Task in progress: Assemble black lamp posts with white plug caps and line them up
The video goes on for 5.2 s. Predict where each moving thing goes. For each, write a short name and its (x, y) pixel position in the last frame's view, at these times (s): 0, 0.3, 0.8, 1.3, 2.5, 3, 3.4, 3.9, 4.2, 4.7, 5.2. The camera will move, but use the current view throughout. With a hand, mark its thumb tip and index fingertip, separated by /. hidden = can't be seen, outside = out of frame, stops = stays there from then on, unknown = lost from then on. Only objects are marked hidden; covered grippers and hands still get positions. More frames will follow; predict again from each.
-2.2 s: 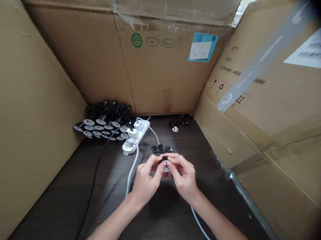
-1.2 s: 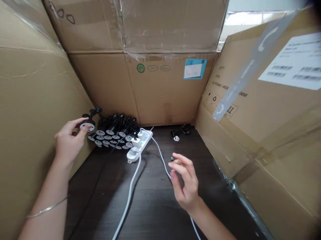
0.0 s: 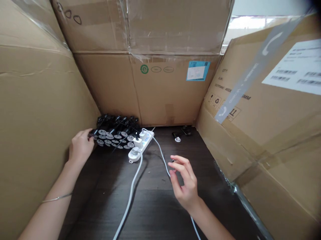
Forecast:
black lamp post with white cap: (181, 133) (181, 133) (182, 131) (173, 131) (156, 151) (153, 150) (154, 151) (153, 151) (156, 152) (158, 153) (160, 155)
left hand: (93, 137)/(93, 129) (100, 127)/(104, 120) (180, 133)/(178, 130) (170, 138)/(175, 138) (157, 156)/(161, 153) (155, 154)/(159, 153) (157, 155)/(159, 153) (155, 154)/(159, 154) (155, 154)/(163, 153) (156, 155)/(167, 155) (159, 157)/(167, 154)
right hand: (175, 173)/(170, 166) (175, 171)/(169, 166) (178, 170)/(174, 163) (181, 162)/(180, 154) (163, 175)/(164, 163) (164, 173)/(161, 160) (163, 174)/(156, 164) (164, 174)/(159, 159) (164, 174)/(160, 158) (163, 175)/(158, 162) (164, 175)/(167, 165)

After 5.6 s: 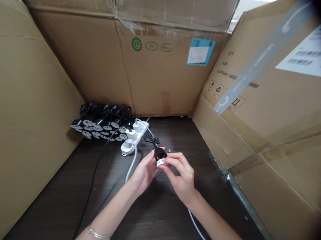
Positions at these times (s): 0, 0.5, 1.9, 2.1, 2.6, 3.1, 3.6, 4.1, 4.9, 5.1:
black lamp post with white cap: (157, 149) (156, 149) (160, 152) (161, 152) (162, 153) (163, 154) (162, 155) (166, 155) (164, 152) (165, 152)
left hand: (155, 151)/(164, 147) (154, 152)/(163, 146) (159, 155)/(167, 149) (158, 155)/(167, 150) (159, 156)/(168, 151) (160, 155)/(165, 159) (160, 157)/(162, 153) (169, 167)/(165, 152) (165, 166)/(161, 155) (166, 167)/(162, 156)
right hand: (164, 166)/(163, 162) (167, 165)/(162, 160) (168, 164)/(167, 159) (167, 164)/(166, 160) (167, 164)/(166, 161) (169, 164)/(165, 159) (169, 162)/(164, 159) (172, 163)/(174, 161) (172, 161)/(170, 160) (172, 162)/(169, 160)

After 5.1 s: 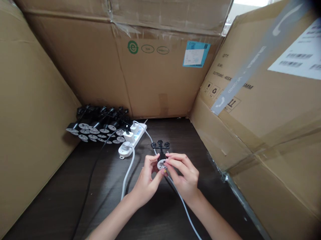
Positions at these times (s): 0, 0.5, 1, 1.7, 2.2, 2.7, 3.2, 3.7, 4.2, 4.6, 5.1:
left hand: (163, 169)/(160, 159) (157, 162)/(158, 158) (157, 160)/(155, 159) (159, 161)/(155, 160) (160, 162)/(154, 160) (166, 170)/(158, 160) (164, 169)/(159, 158) (163, 169)/(160, 159) (163, 169)/(159, 160) (161, 166)/(157, 157) (163, 166)/(157, 158)
right hand: (169, 164)/(166, 163) (169, 165)/(165, 162) (167, 167)/(161, 164) (167, 168)/(161, 165) (167, 169)/(160, 164) (169, 166)/(164, 162) (169, 166)/(166, 163) (168, 166)/(165, 165) (168, 167)/(164, 166) (166, 162)/(163, 152) (164, 162)/(160, 150)

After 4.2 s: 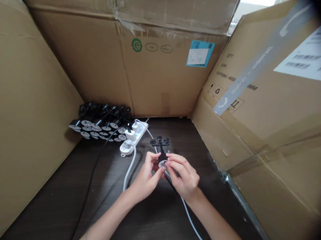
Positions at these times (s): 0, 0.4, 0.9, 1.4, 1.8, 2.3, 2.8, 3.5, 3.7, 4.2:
black lamp post with white cap: (162, 153) (161, 153) (161, 154) (161, 154) (162, 156) (161, 153) (162, 154) (163, 154) (166, 150) (84, 102)
left hand: (164, 167)/(161, 158) (163, 165)/(159, 156) (164, 164)/(159, 157) (160, 161)/(159, 159) (160, 163)/(160, 160) (162, 165)/(160, 157) (161, 164)/(160, 155) (157, 162)/(160, 154) (162, 166)/(162, 151) (96, 124)/(85, 109)
right hand: (170, 166)/(166, 164) (168, 161)/(165, 150) (166, 161)/(162, 149) (165, 162)/(160, 152) (165, 165)/(159, 155) (164, 166)/(161, 151) (165, 166)/(161, 152) (165, 166)/(163, 152) (167, 166)/(165, 151) (167, 170)/(172, 152)

